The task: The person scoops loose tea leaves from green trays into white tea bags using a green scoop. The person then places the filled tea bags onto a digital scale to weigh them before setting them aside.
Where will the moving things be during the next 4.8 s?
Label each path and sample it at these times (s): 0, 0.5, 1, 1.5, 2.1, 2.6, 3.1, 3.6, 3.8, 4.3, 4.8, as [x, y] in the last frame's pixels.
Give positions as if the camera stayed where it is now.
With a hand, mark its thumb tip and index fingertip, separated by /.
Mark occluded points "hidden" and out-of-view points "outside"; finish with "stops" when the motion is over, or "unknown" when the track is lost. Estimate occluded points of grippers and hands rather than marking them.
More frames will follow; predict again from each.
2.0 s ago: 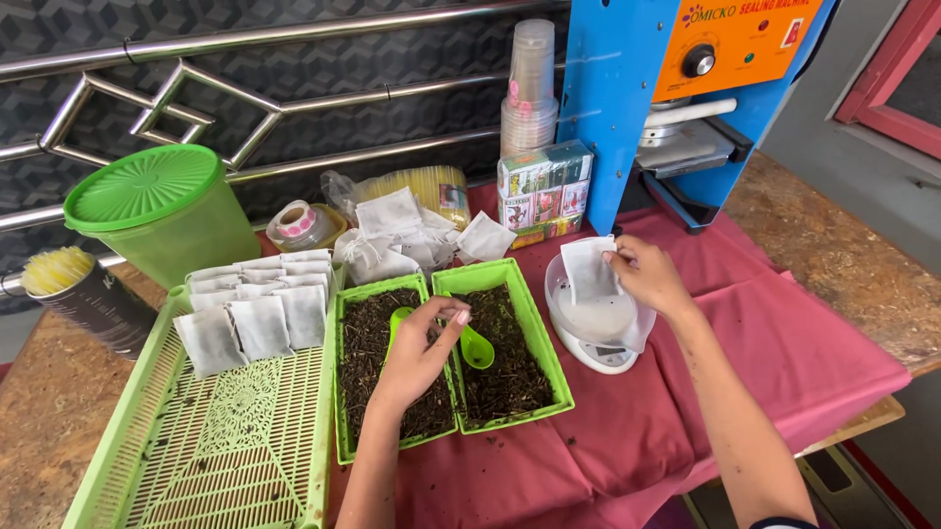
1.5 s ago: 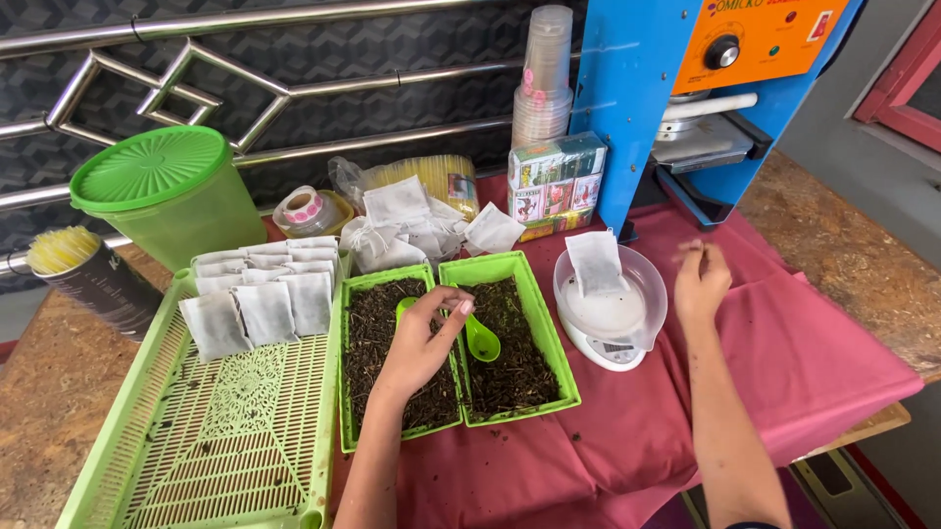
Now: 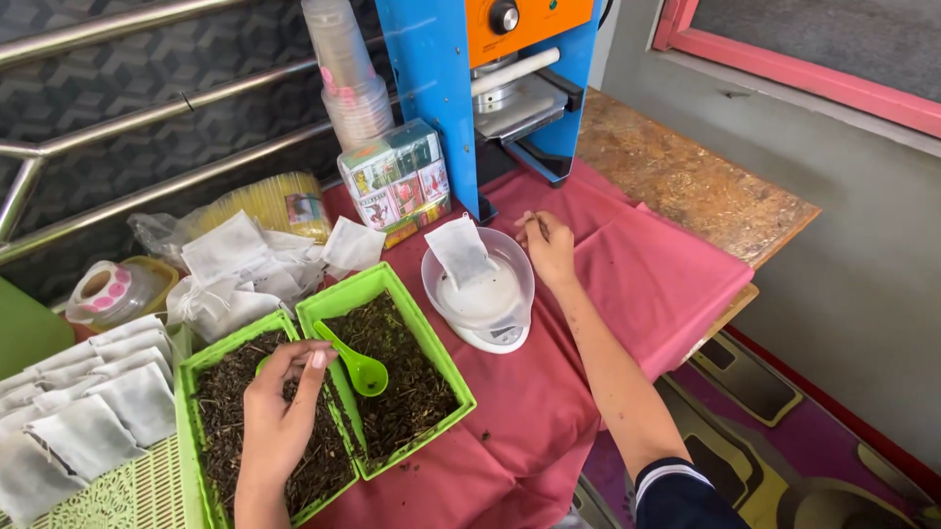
filled white tea bag: [460, 251] [460, 251] [460, 251] [457, 256] [382, 216] [280, 306] [292, 325] [279, 310] [279, 314] [287, 318] [292, 329]
left hand: [319, 355]/[331, 349] [366, 321]/[372, 310] [414, 232]/[405, 233] [424, 237]/[417, 235] [400, 253]/[389, 245] [277, 335]/[258, 326] [291, 347]/[286, 345] [277, 351]/[287, 351] [282, 349]/[281, 344] stops
right hand: [529, 214]/[518, 226] [528, 207]/[514, 218] [483, 230]/[481, 218] [460, 227]/[459, 222] [422, 184]/[418, 180] [299, 333]/[297, 312] [318, 351]/[309, 343] [319, 343]/[315, 344] [320, 339]/[324, 347] [313, 337]/[310, 334] [312, 339]/[307, 332]

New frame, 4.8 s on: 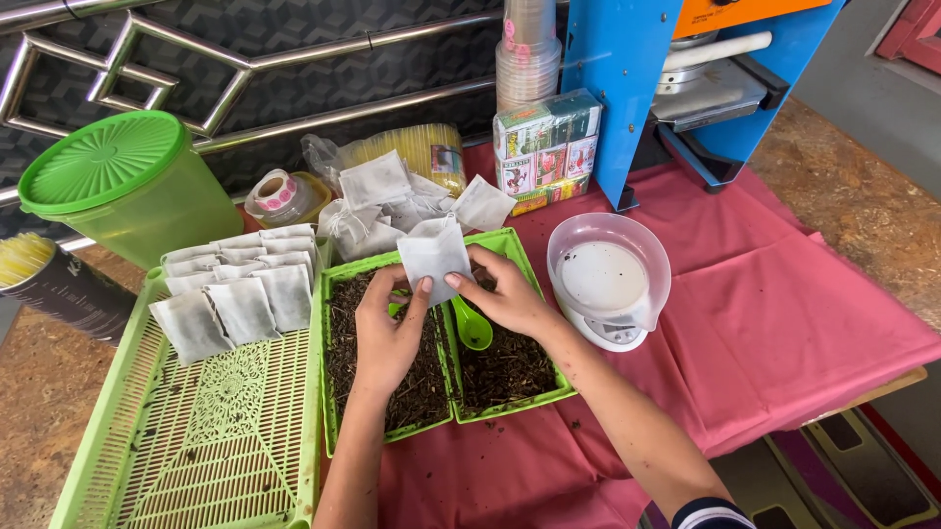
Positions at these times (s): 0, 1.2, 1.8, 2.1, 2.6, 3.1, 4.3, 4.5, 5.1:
filled white tea bag: [435, 262] [430, 240] [433, 247] [434, 255] [382, 317] [279, 311] stops
left hand: [425, 279]/[420, 270] [415, 276]/[421, 270] [428, 288]/[396, 238] [425, 283]/[404, 248] [363, 356]/[340, 342] [268, 324]/[256, 318] [388, 207]/[381, 184] [376, 201]/[377, 196] [365, 194]/[363, 190]
right hand: [448, 276]/[445, 268] [452, 278]/[461, 285] [445, 282]/[440, 259] [443, 283]/[435, 264] [402, 293]/[384, 277] [283, 298]/[299, 302] [412, 196]/[408, 179] [391, 197]/[390, 187] [387, 194]/[391, 178]

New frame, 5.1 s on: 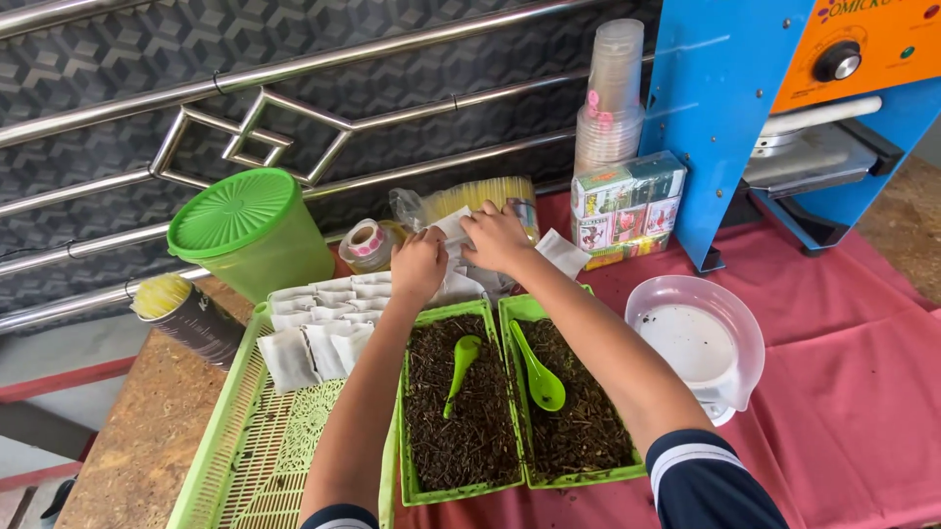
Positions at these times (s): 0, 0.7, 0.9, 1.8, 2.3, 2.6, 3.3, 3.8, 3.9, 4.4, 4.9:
white tea bag: [451, 231] [509, 310] [516, 326] [524, 337] [510, 348] [519, 357] [517, 351] [515, 329] [515, 333] [496, 353] [497, 353]
green plastic scoop: [541, 382] [541, 382] [541, 382] [541, 382] [541, 382] [541, 382] [541, 382] [541, 382] [541, 382] [541, 382] [543, 411]
left hand: [442, 247]/[441, 242] [477, 315]/[473, 316] [497, 329]/[484, 329] [510, 355]/[506, 349] [498, 358]/[500, 327] [503, 349]/[504, 340] [493, 346]/[491, 337] [489, 343]/[490, 335] [500, 346]/[493, 333] [478, 339]/[489, 326] [470, 341]/[486, 325]
right hand: [463, 247]/[467, 232] [521, 314]/[537, 286] [531, 338]/[534, 299] [532, 353]/[544, 351] [527, 377]/[531, 367] [530, 378]/[537, 367] [519, 367]/[516, 347] [541, 339]/[538, 331] [540, 347]/[537, 336] [533, 384]/[523, 360] [532, 376]/[519, 338]

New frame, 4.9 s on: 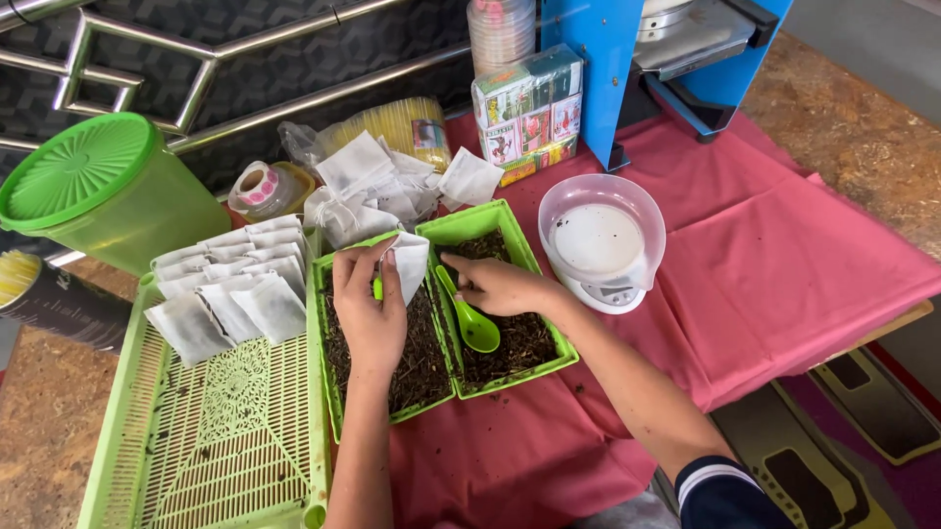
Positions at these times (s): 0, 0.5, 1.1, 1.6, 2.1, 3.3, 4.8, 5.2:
green plastic scoop: [473, 323] [479, 253] [457, 260] [461, 261] [455, 244] [457, 263] stops
right hand: [458, 291]/[442, 257] [474, 239]/[479, 223] [466, 272]/[462, 258] [471, 252]/[462, 247] [468, 249]/[461, 241] [469, 255]/[453, 250] stops

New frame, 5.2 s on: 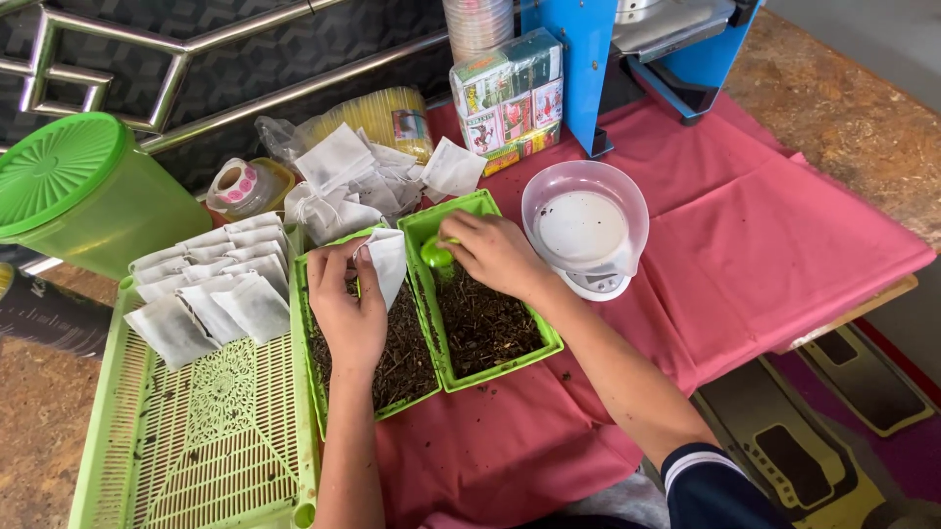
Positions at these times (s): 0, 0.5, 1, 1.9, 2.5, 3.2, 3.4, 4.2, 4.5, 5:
white tea bag: [387, 263] [386, 264] [391, 261] [392, 260] [394, 262] [411, 269] [414, 270] [421, 282] stops
green plastic scoop: [437, 253] [436, 238] [460, 224] [465, 268] [466, 301] [479, 304] [480, 294] [467, 250] [460, 252] [457, 252]
left hand: [352, 253]/[363, 238] [354, 252]/[363, 240] [363, 254]/[358, 235] [368, 254]/[370, 245] [368, 253]/[372, 244] [394, 262]/[409, 247] [401, 263]/[411, 252] [423, 272]/[428, 264] [419, 272]/[424, 264] [443, 288]/[426, 251]
right hand: [451, 244]/[438, 240] [453, 234]/[442, 232] [471, 225]/[457, 217] [450, 240]/[454, 248] [433, 260]/[426, 258] [452, 240]/[443, 247] [462, 224]/[452, 229] [505, 180]/[496, 182] [497, 188]/[487, 193] [495, 191]/[484, 198]

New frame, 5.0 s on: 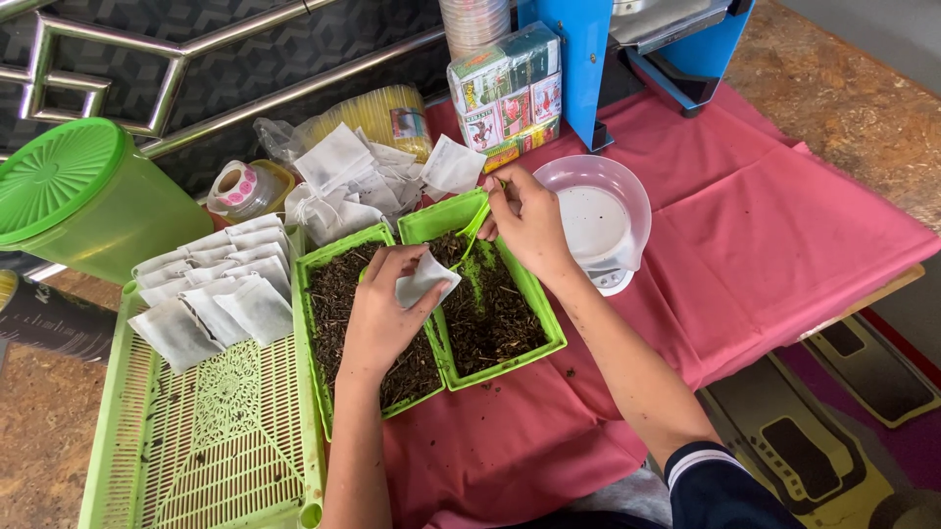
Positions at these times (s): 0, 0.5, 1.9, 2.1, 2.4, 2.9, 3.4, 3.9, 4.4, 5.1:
white tea bag: [425, 279] [418, 278] [394, 268] [397, 268] [396, 267] [397, 267] [395, 268] [396, 269] [409, 273] [420, 279]
green plastic scoop: [457, 247] [449, 246] [444, 225] [453, 228] [444, 269] [463, 236] [450, 262] [452, 282] [465, 282] [464, 253]
left hand: [443, 284]/[425, 247] [444, 283]/[423, 230] [412, 266]/[384, 223] [411, 265]/[389, 225] [410, 262]/[390, 226] [409, 262]/[387, 225] [409, 261]/[387, 225] [412, 263]/[388, 227] [427, 274]/[399, 226] [431, 288]/[413, 235]
right hand: [494, 185]/[483, 192] [479, 193]/[471, 202] [464, 212]/[448, 196] [458, 219]/[445, 207] [446, 247]/[429, 236] [468, 246]/[459, 234] [458, 271]/[457, 265] [445, 275]/[456, 285] [456, 247]/[453, 245] [484, 188]/[476, 198]

